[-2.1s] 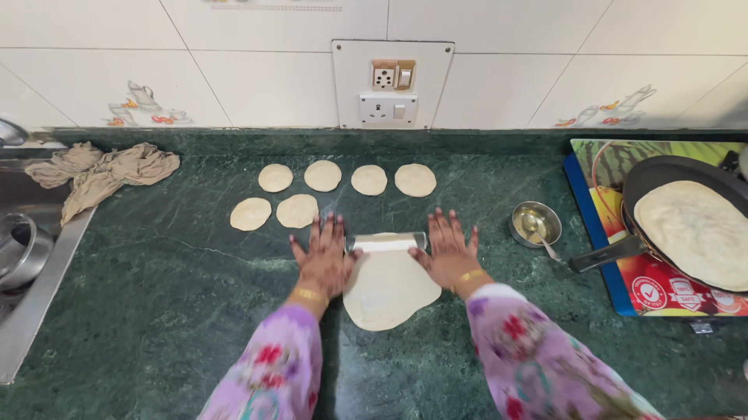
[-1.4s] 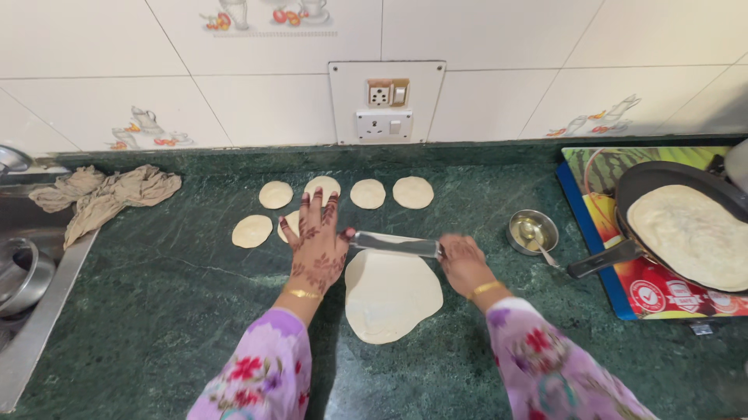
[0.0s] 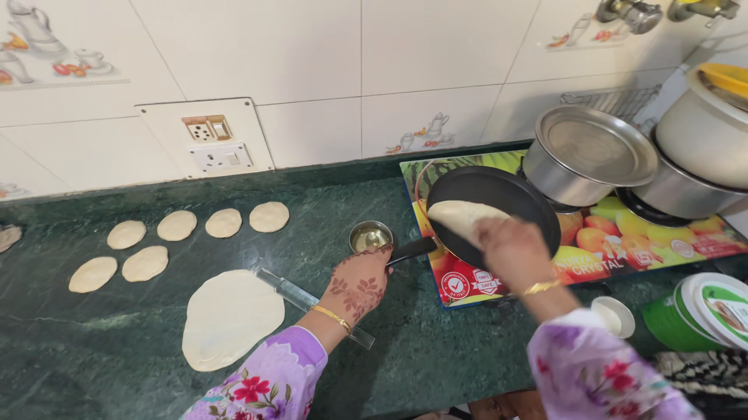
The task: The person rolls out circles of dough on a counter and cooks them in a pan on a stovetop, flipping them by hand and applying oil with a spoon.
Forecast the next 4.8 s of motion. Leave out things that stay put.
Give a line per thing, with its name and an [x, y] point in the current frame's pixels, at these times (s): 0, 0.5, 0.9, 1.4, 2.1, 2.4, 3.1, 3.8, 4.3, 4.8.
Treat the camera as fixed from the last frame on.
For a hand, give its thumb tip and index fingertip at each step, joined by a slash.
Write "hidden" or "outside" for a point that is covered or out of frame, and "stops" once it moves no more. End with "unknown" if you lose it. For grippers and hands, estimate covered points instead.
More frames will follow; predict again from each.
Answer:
flatbread with brown spots: [470, 220] [491, 219] [490, 227] [492, 227] [498, 223] stops
small steel oil bowl: [372, 239] [372, 239] [372, 239] [372, 239] [368, 239] [341, 220] [403, 192] [453, 211] [410, 206] [363, 233]
metal spoon: [373, 243] [373, 243] [373, 243] [373, 243] [373, 243] [373, 243] [405, 211] [478, 212] [485, 229] [469, 202]
left hand: [395, 265]/[389, 246] [390, 267]/[389, 259] [392, 268]/[389, 254] [392, 263]/[382, 246] [365, 243]/[362, 242] [326, 220]/[317, 210] [380, 191]/[382, 198] [441, 212]/[436, 205] [393, 209]/[395, 199] [349, 235]/[351, 233]
right hand: [487, 240]/[490, 233] [519, 196]/[526, 178] [501, 202]/[527, 195] [509, 216]/[528, 210] [534, 257]/[530, 257] [529, 253]/[527, 255] [414, 244]/[419, 213] [522, 214]/[510, 209] [521, 228]/[514, 224] [502, 202]/[493, 201]

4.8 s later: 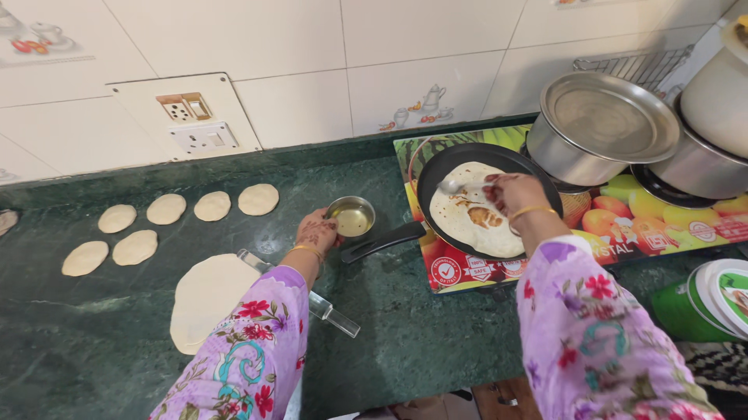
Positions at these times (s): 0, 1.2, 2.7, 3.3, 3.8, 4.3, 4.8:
metal spoon: [467, 186] [563, 239] [501, 173] [539, 197] [526, 246] [422, 294] [350, 244]
left hand: [334, 222]/[338, 218] [395, 258]/[382, 253] [390, 252]/[380, 249] [391, 254]/[380, 251] [392, 257]/[382, 254] [371, 279]/[363, 262] [363, 277]/[363, 254]
right hand: [498, 186]/[489, 185] [588, 233]/[582, 229] [518, 174]/[510, 174] [574, 201]/[567, 205] [559, 245]/[549, 238] [469, 304]/[458, 296] [370, 267]/[367, 259]

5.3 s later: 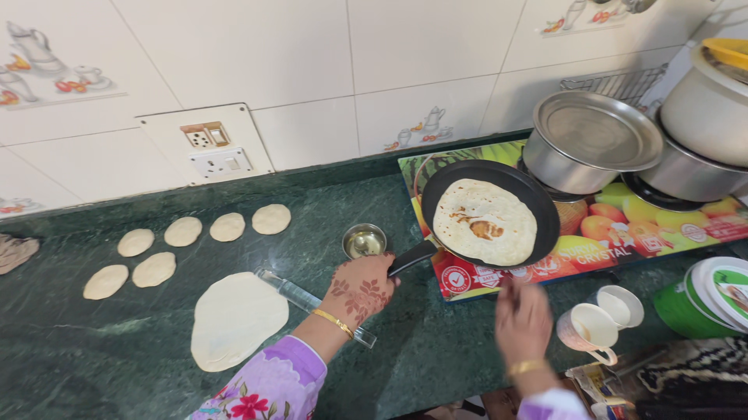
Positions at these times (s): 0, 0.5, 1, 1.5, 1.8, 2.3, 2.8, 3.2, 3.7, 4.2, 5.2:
flatbread with brown spots: [485, 222] [482, 224] [480, 225] [499, 199] [483, 223] [487, 220] stops
black frying pan: [490, 215] [489, 215] [488, 214] [488, 216] [486, 215] [487, 214] [488, 216] [489, 216] [482, 196] [478, 166] [489, 187]
left hand: [396, 278]/[394, 259] [399, 272]/[392, 262] [397, 273]/[394, 263] [394, 279]/[388, 277] [393, 279]/[390, 275] [394, 279]/[390, 274] [395, 280]/[387, 273] [397, 281]/[390, 272] [396, 258]/[387, 258] [390, 238]/[378, 241] [403, 249]/[391, 251]
right hand: [505, 291]/[506, 287] [481, 274]/[492, 263] [482, 273]/[497, 260] [538, 147]/[548, 136] [489, 201]/[508, 190] [535, 165]/[535, 160] [572, 176]/[574, 171] [520, 282]/[524, 288] [505, 310]/[516, 315] [502, 307]/[513, 312] [503, 308]/[520, 317]

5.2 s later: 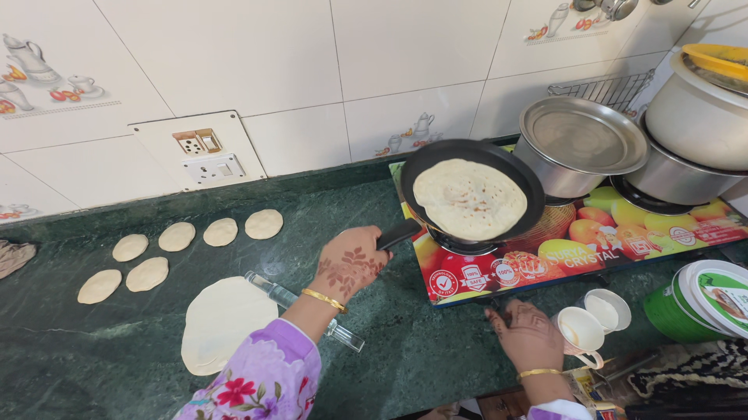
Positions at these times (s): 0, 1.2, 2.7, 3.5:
flatbread with brown spots: [470, 199] [464, 223] [477, 242] [477, 242]
black frying pan: [472, 191] [477, 212] stops
left hand: [389, 252]/[376, 255] [391, 268]/[387, 251] [390, 271]/[387, 253] [431, 289]/[439, 276]
right hand: [492, 313]/[509, 321] [453, 260]/[466, 257] [537, 227]/[546, 226] [569, 265]/[573, 266]

